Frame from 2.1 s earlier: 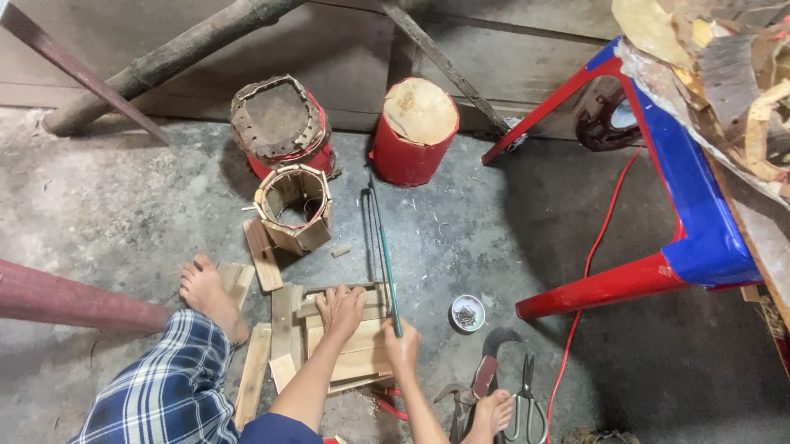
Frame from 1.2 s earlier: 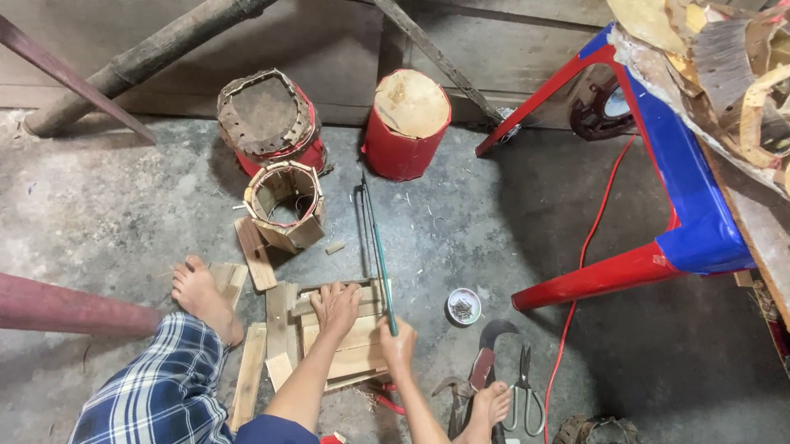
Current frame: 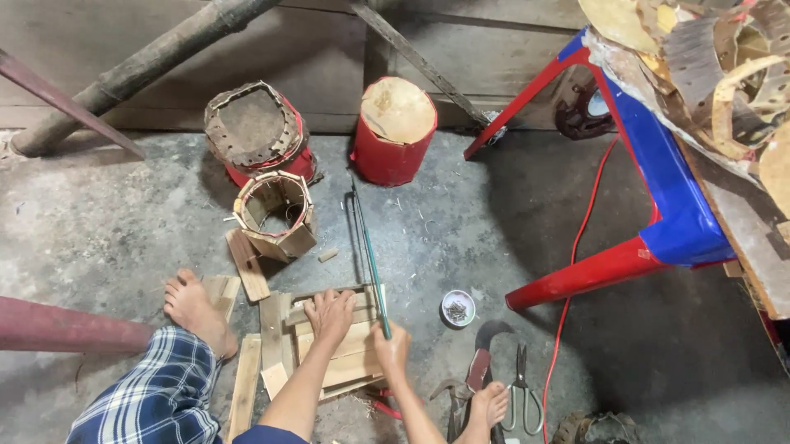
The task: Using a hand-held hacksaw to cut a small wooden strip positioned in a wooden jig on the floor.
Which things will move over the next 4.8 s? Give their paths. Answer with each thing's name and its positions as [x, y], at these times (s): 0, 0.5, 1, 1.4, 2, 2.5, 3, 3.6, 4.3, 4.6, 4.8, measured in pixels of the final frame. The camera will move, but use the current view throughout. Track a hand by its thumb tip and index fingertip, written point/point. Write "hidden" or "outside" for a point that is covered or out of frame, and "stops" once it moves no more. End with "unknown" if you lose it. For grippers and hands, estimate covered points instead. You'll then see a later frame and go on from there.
right hand: [375, 328]/[370, 331] [376, 319]/[372, 322] [376, 312]/[369, 313] [375, 312]/[368, 314] [375, 325]/[370, 328] [373, 316]/[368, 318] [374, 312]/[369, 314] [375, 328]/[370, 327] [373, 321]/[369, 324] [374, 316]/[370, 318] [373, 327]/[369, 331]

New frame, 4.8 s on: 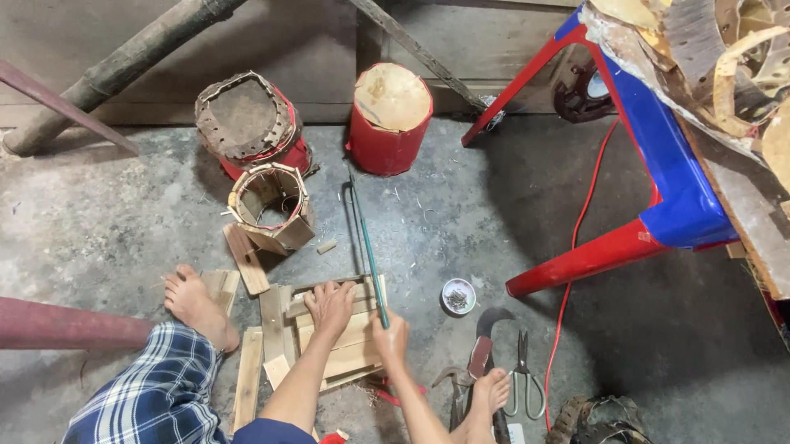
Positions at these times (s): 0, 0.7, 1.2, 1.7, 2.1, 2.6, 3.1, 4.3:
right hand: [372, 318]/[369, 321] [374, 315]/[370, 316] [375, 315]/[371, 319] [373, 304]/[369, 305] [374, 305]/[368, 307] [372, 303]/[371, 312] [377, 319]/[372, 322] [375, 316]/[371, 320]

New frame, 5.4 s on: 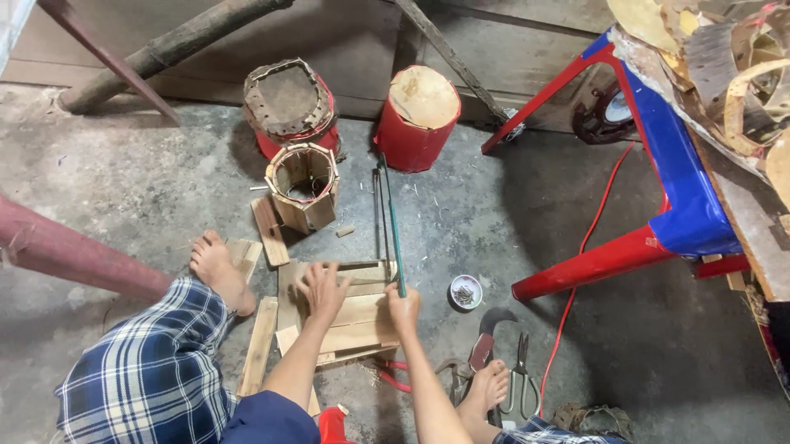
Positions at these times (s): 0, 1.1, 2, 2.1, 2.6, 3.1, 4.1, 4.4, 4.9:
left hand: [350, 280]/[340, 266] [309, 273]/[307, 273] [360, 273]/[356, 268] [364, 272]/[360, 269] [369, 270]/[366, 272] [369, 270]/[369, 271] [370, 273]/[372, 272] [370, 274]/[371, 272] [363, 264]/[363, 263]
right hand: [388, 290]/[381, 291] [388, 292]/[382, 292] [390, 292]/[385, 292] [390, 292]/[384, 291] [393, 290]/[387, 289] [392, 290]/[385, 291] [390, 291]/[384, 292] [389, 288]/[384, 289] [383, 274]/[379, 276]

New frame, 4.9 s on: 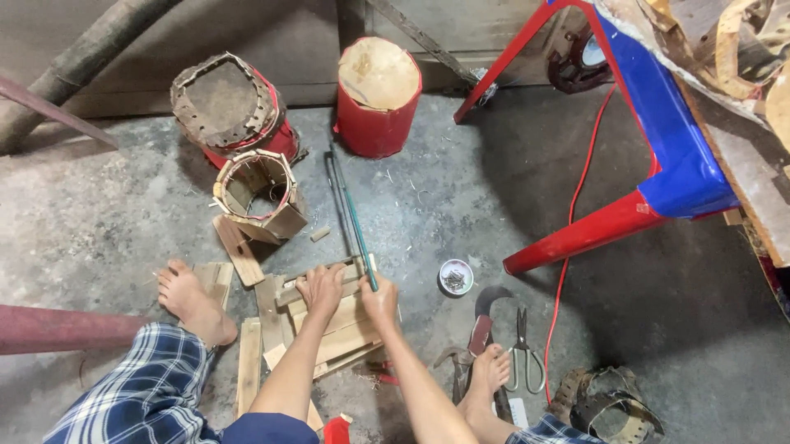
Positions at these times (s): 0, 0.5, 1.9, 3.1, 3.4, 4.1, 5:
teal-framed hacksaw: [354, 220] [357, 229] stops
right hand: [363, 280]/[359, 283] [361, 297]/[357, 302] [364, 297]/[357, 301] stops

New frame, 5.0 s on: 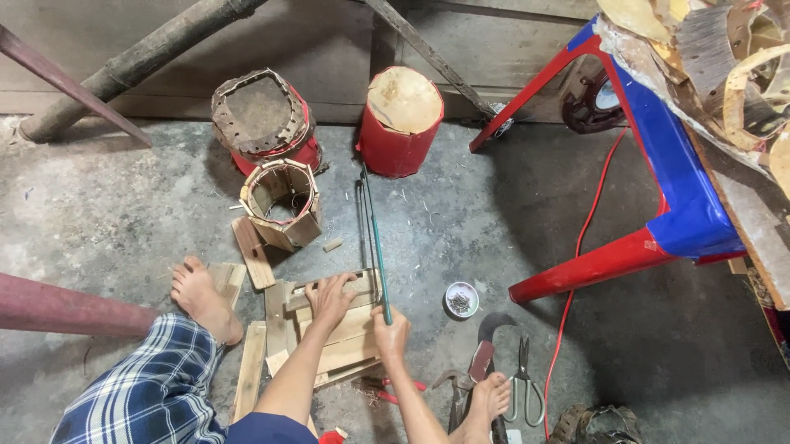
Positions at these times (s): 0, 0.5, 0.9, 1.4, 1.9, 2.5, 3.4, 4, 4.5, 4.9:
teal-framed hacksaw: [378, 244] [376, 245] [374, 248] [374, 241] [373, 232] [375, 232] [378, 248] [390, 238] [360, 225] [363, 233]
left hand: [357, 292]/[355, 280] [357, 292]/[356, 281] [352, 290]/[356, 284] [356, 292]/[354, 282] [357, 293]/[354, 283] [356, 290]/[352, 282] [357, 290]/[354, 282] [366, 298]/[362, 289] [354, 278]/[352, 280] [356, 275]/[351, 280]
right hand: [377, 313]/[371, 315] [375, 317]/[367, 318] [374, 313]/[368, 319] [377, 310]/[371, 313] [376, 293]/[372, 298] [377, 296]/[374, 302] [378, 315]/[375, 320] [383, 305]/[378, 306] [366, 292]/[360, 294] [369, 300]/[363, 304]

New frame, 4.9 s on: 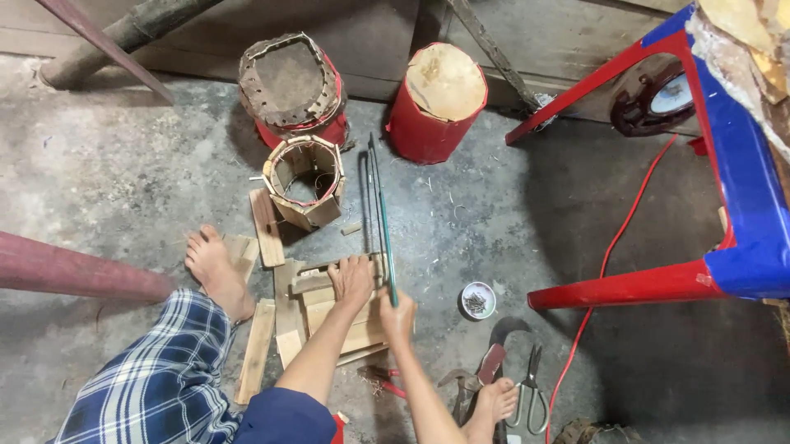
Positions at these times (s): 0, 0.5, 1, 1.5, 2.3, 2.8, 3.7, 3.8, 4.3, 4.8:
teal-framed hacksaw: [384, 222] [382, 215] [383, 213] [391, 221] [399, 227] [394, 240] [389, 216] [392, 223] [391, 243] [389, 231]
right hand: [383, 292]/[377, 296] [384, 283]/[379, 286] [384, 282]/[377, 284] [389, 292]/[380, 292] [387, 299]/[380, 301] [389, 317]/[381, 319] [386, 290]/[379, 290] [387, 296]/[379, 298] [384, 322]/[376, 326] [381, 305]/[376, 312]

